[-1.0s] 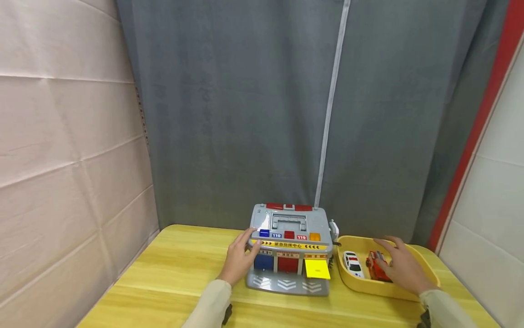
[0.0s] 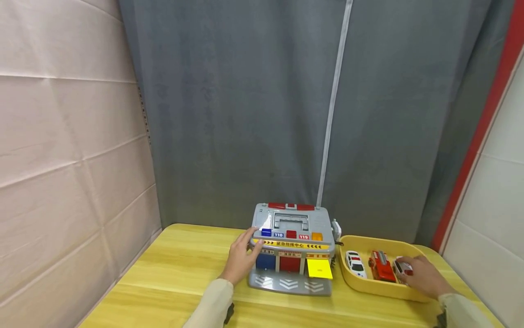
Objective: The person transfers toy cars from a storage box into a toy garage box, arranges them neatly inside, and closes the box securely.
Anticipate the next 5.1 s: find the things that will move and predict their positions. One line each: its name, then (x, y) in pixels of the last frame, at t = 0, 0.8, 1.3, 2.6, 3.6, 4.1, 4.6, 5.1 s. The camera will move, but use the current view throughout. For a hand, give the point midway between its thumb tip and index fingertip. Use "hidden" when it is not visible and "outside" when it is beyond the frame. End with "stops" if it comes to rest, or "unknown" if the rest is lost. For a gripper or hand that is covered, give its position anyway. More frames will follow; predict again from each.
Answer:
white toy ambulance: (403, 268) (402, 269) hidden (400, 259) (395, 259) (383, 262) (366, 267) (356, 279)

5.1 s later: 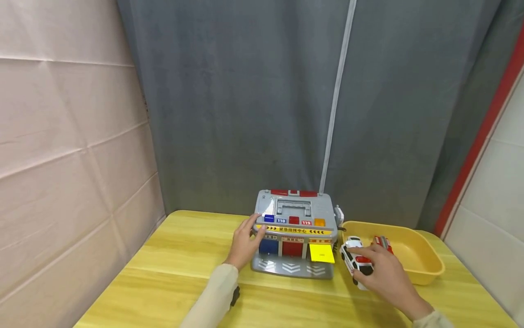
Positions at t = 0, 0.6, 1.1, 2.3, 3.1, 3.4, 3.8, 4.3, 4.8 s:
white toy ambulance: (358, 263) (345, 276) (337, 284) (323, 278) (321, 276) (321, 276) (317, 274) stops
right hand: (351, 265) (338, 279) (329, 284) (317, 278) (322, 276) (324, 273) (323, 281) (323, 272) (323, 273)

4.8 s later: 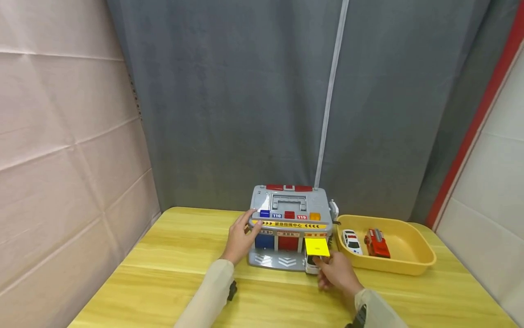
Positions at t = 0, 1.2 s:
right hand: (318, 266) (319, 244)

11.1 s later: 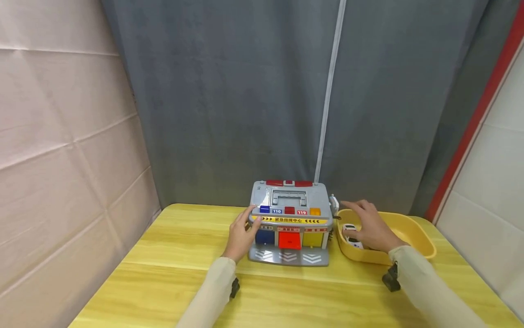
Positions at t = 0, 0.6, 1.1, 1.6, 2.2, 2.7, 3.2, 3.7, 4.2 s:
right hand: (343, 218) (368, 231) (371, 238) (370, 243) (371, 240) (369, 236) (367, 235) (367, 239) (361, 245)

